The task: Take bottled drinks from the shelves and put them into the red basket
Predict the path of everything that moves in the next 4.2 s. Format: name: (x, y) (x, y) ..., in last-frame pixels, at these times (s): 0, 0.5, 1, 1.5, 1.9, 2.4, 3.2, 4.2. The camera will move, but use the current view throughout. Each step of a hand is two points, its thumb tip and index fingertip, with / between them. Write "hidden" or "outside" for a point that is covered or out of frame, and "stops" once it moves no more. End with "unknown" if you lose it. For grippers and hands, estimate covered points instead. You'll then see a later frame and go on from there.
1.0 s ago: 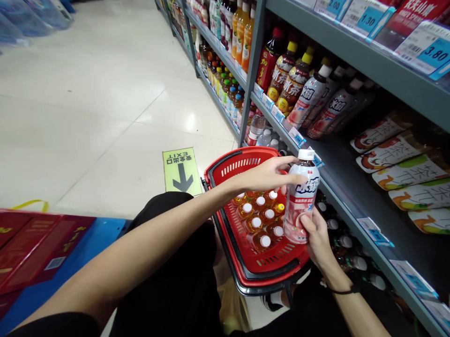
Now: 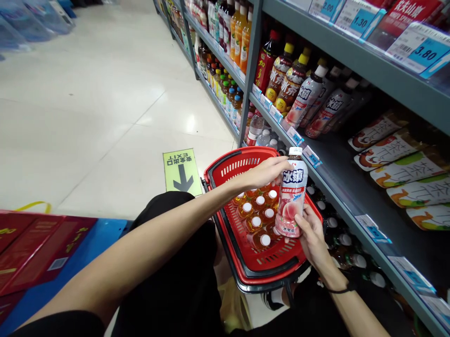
white and pink peach drink bottle: (292, 194) (294, 195) (294, 196) (295, 196) (294, 196) (291, 191) (273, 180) (242, 184)
left hand: (293, 168)/(294, 173) (294, 166)/(296, 173) (296, 165)/(292, 175) (297, 167)/(294, 176) (295, 166)/(290, 175) (293, 157)/(290, 167) (281, 166)/(268, 165) (246, 183)/(241, 179)
right hand: (295, 213)/(294, 209) (298, 213)/(295, 203) (299, 212)/(292, 204) (299, 213)/(294, 202) (299, 212)/(293, 206) (314, 209)/(293, 199) (282, 215)/(282, 198) (286, 223)/(281, 220)

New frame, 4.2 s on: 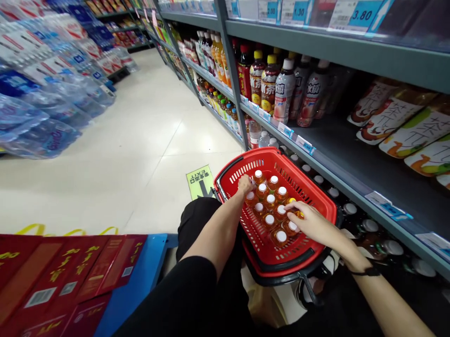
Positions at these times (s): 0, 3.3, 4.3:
left hand: (255, 185)/(250, 182) (267, 214)/(265, 209) (293, 98)/(277, 87)
right hand: (287, 214)/(284, 212) (317, 223)/(317, 226) (302, 229)/(298, 229)

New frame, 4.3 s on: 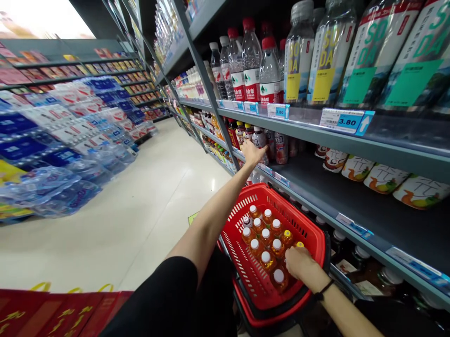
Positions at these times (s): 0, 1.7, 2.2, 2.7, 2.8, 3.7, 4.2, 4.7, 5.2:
white and pink peach drink bottle: (260, 146) (270, 221) (274, 229) (264, 239) (262, 228) (245, 221) (245, 219) (251, 215) (259, 222)
left hand: (265, 145)/(253, 140) (261, 211)/(261, 199) (260, 240)/(259, 209) (259, 230)/(260, 213) (257, 218)/(260, 202) (248, 206)/(253, 199) (246, 199)/(250, 194) (238, 188)/(248, 191) (258, 208)/(262, 198)
right hand: (290, 261)/(289, 262) (281, 217)/(267, 222) (276, 224)/(275, 222) (272, 228)/(258, 236) (271, 223)/(258, 228) (274, 223)/(261, 226) (273, 222)/(262, 220) (286, 217)/(275, 208) (279, 223)/(272, 223)

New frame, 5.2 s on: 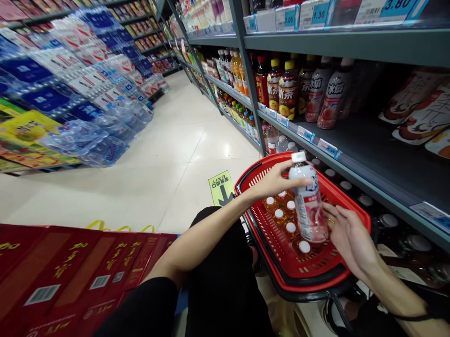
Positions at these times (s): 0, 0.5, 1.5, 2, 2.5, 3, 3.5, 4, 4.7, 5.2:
white and pink peach drink bottle: (308, 199) (282, 195) (261, 195) stops
white and pink peach drink bottle: (335, 95) (335, 95) (335, 95) (335, 95) (335, 95) (335, 95) (335, 95) (342, 108) (306, 186) (317, 192)
left hand: (313, 183)/(313, 170) (280, 197)/(287, 182) (268, 193)/(265, 188) (276, 197)/(273, 193) (286, 184)/(282, 182) (283, 205)/(282, 203) (278, 202)/(281, 199) (276, 199)/(282, 197) (322, 191)/(315, 164) (339, 194)/(312, 167)
right hand: (333, 203)/(317, 201) (303, 210)/(307, 200) (308, 215)/(309, 207) (329, 221)/(324, 215) (333, 220)/(329, 218) (334, 180)/(333, 180) (325, 100)/(347, 91) (330, 120)/(354, 104) (306, 199)/(313, 184) (331, 200)/(310, 202)

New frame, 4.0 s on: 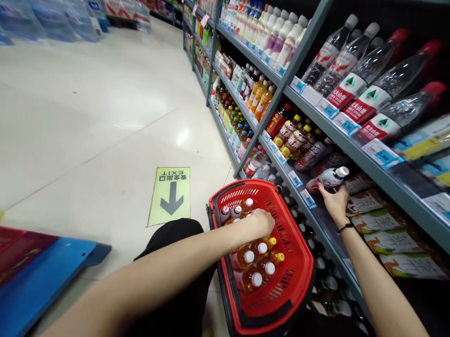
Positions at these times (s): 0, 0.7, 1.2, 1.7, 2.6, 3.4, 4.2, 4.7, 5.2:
white and pink peach drink bottle: (328, 180) (308, 233) (313, 240) (322, 256) (322, 256) (297, 233) (325, 255) (321, 251) (294, 214)
left hand: (263, 230)/(267, 230) (325, 243)/(319, 218) (339, 250)/(316, 219) (332, 242)/(326, 227) (327, 243)/(321, 230) (313, 229)/(307, 220) (328, 261)/(327, 233) (325, 255)/(321, 228) (295, 209)/(287, 197)
right hand: (319, 183)/(333, 180) (300, 242)/(304, 230) (315, 247)/(292, 242) (329, 251)/(295, 245) (334, 250)/(292, 238) (296, 245)/(284, 237) unknown

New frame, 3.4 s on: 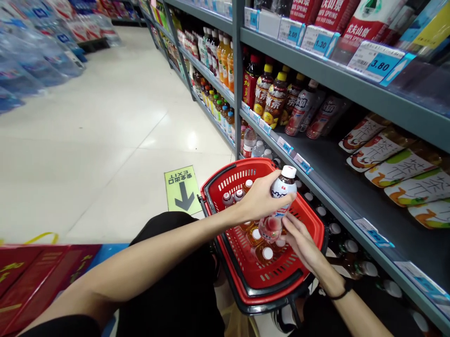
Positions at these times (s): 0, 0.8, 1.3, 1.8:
white and pink peach drink bottle: (278, 204) (301, 224) (298, 220) (280, 185)
left hand: (294, 196)/(289, 188) (311, 230)/(310, 197) (307, 223)/(304, 192) (281, 178)/(273, 167)

